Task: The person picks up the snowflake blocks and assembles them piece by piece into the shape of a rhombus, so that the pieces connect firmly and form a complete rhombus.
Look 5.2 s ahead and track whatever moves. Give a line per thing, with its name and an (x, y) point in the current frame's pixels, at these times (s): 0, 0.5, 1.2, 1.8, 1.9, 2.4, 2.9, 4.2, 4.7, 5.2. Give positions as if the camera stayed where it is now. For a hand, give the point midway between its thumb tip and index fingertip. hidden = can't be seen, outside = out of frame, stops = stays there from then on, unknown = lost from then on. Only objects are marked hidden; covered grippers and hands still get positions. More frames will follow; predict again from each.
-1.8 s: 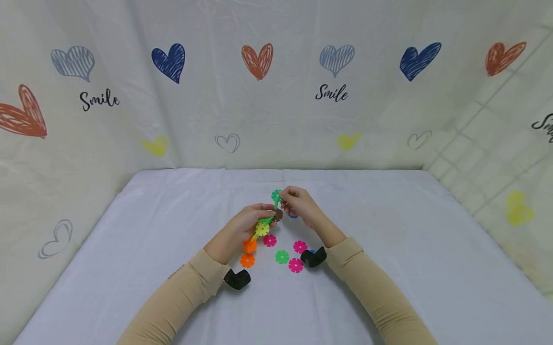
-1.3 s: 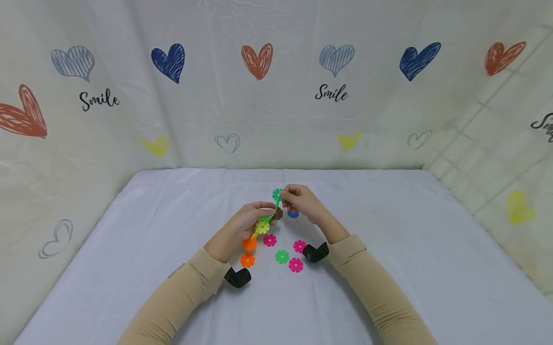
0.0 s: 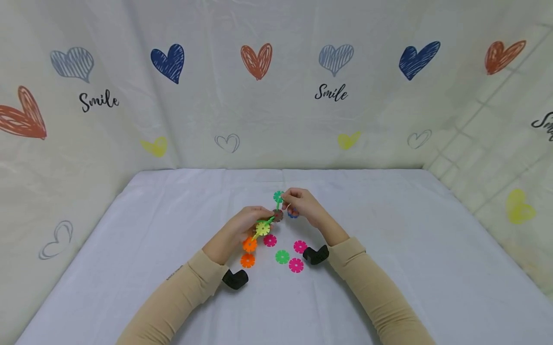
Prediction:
blue snowflake block: (293, 214) (293, 214) (293, 214) (293, 214) (293, 214) (293, 214) (293, 211) (288, 196) (287, 200) (287, 201)
left hand: (281, 216) (282, 216) (283, 212) (287, 205) (286, 204) (277, 201) (272, 198) (283, 207) (284, 209) (286, 210)
right hand: (289, 201) (290, 202) (289, 202) (288, 203) (287, 203) (300, 207) (300, 213) (297, 193) (297, 197) (296, 198)

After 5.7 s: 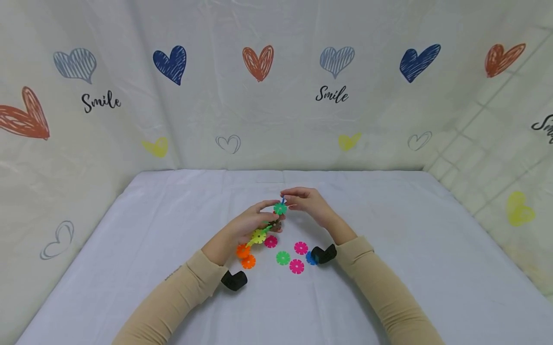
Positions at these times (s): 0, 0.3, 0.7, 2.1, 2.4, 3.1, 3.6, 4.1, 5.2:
multicolored snowflake block chain: (263, 232) (266, 231) (267, 231) (269, 226) (275, 222) (276, 208) (280, 206) (279, 202) (277, 197)
blue snowflake block: (284, 201) (283, 197) (284, 198) (287, 198) (292, 196) (301, 190) (305, 187) (303, 176) (299, 170)
left hand: (286, 209) (286, 205) (287, 205) (286, 208) (285, 209) (268, 205) (269, 205) (268, 202) (264, 199)
right hand: (292, 196) (291, 192) (292, 191) (292, 189) (298, 185) (309, 181) (313, 178) (318, 182) (310, 251)

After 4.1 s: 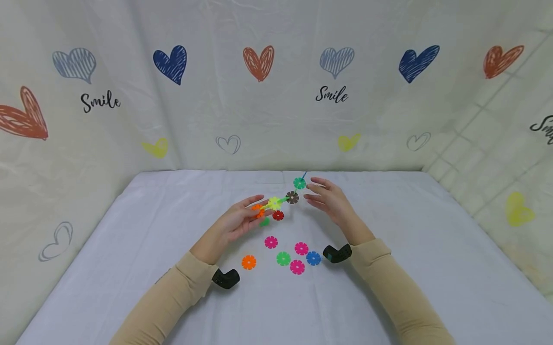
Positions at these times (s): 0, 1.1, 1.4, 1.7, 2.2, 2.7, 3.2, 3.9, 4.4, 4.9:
multicolored snowflake block chain: (279, 202) (277, 197) (276, 197) (277, 198) (282, 201) (284, 204) (286, 205) (285, 208) stops
blue snowflake block: (303, 176) (299, 170) (298, 172) (299, 171) (307, 177) (311, 183) (316, 185) (323, 189) (327, 194) (327, 197)
pink snowflake block: (302, 248) (300, 250) (299, 251) (299, 252) (299, 252) (294, 222) (279, 197) (272, 203) stops
right hand: (318, 183) (310, 251) (308, 251) (309, 252) (309, 252) (305, 221) (291, 199) (284, 202) stops

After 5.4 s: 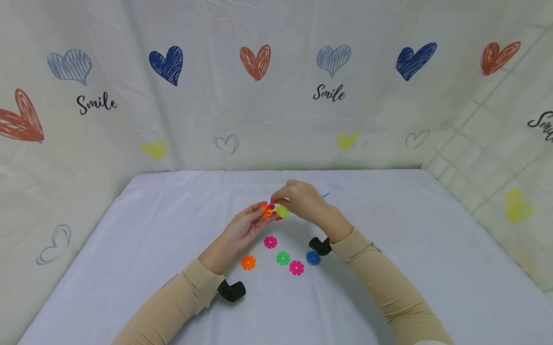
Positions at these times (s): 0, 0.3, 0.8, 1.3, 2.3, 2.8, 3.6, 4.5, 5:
multicolored snowflake block chain: (285, 212) (286, 212) (288, 212) (282, 211) (268, 196) (269, 191) (272, 193) (277, 203) (275, 203)
blue snowflake block: (326, 196) (326, 194) (329, 193) (312, 177) (290, 169) (291, 161) (296, 164) (307, 173) (308, 178)
pink snowflake block: (270, 206) (272, 206) (274, 208) (271, 208) (251, 198) (251, 192) (253, 193) (259, 200) (257, 200)
blue snowflake block: (313, 258) (313, 258) (313, 258) (313, 258) (313, 258) (312, 258) (296, 200) (265, 192) (262, 191)
left hand: (272, 205) (273, 207) (274, 209) (276, 205) (257, 196) (257, 191) (260, 191) (265, 200) (264, 200)
right hand: (282, 204) (282, 204) (282, 206) (276, 206) (321, 254) (322, 257) (307, 199) (273, 186) (268, 185)

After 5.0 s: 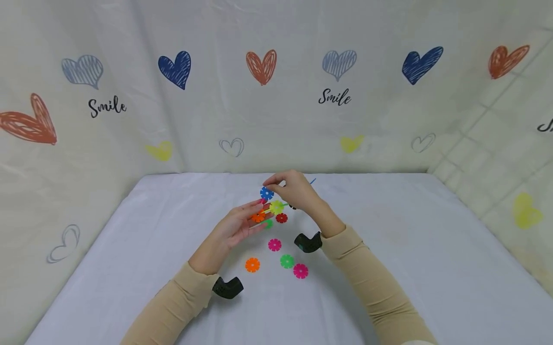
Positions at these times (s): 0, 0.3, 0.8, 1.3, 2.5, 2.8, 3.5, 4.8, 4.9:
multicolored snowflake block chain: (280, 206) (281, 207) (281, 208) (278, 206) (273, 202) (270, 199) stops
blue snowflake block: (313, 181) (314, 182) (313, 184) (312, 181) (298, 175) (295, 174) (290, 172) stops
blue snowflake block: (267, 194) (268, 194) (267, 196) (265, 195) (258, 193) (254, 191) (250, 193) stops
left hand: (269, 202) (270, 203) (271, 204) (270, 203) (264, 199) (260, 196) (260, 196) (257, 192) (257, 192)
right hand: (273, 188) (274, 188) (273, 190) (272, 192) (275, 186) (286, 200) (301, 258) (304, 268) (304, 265)

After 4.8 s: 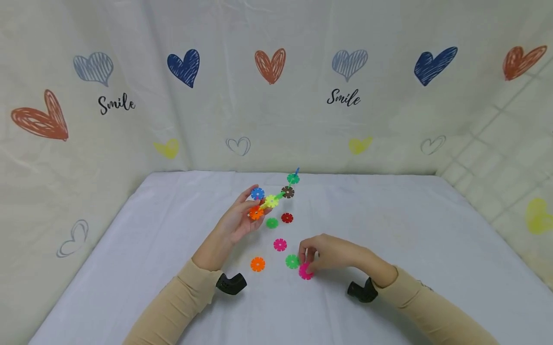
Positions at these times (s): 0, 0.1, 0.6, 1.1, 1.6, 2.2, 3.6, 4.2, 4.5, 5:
multicolored snowflake block chain: (276, 198) (276, 198) (276, 200) (278, 204) (281, 209) (283, 214) (283, 223) stops
blue snowflake block: (257, 194) (258, 194) (259, 195) (261, 198) (264, 201) (267, 204) (271, 211) stops
pink snowflake block: (306, 271) (306, 270) (306, 234) (291, 198) (283, 187) (276, 192) (278, 203) stops
left hand: (264, 192) (264, 192) (266, 194) (269, 195) (272, 201) (274, 204) (278, 210) (276, 212) stops
right hand: (312, 269) (312, 266) (314, 233) (303, 198) (290, 187) (286, 190) (289, 202) (287, 204) stops

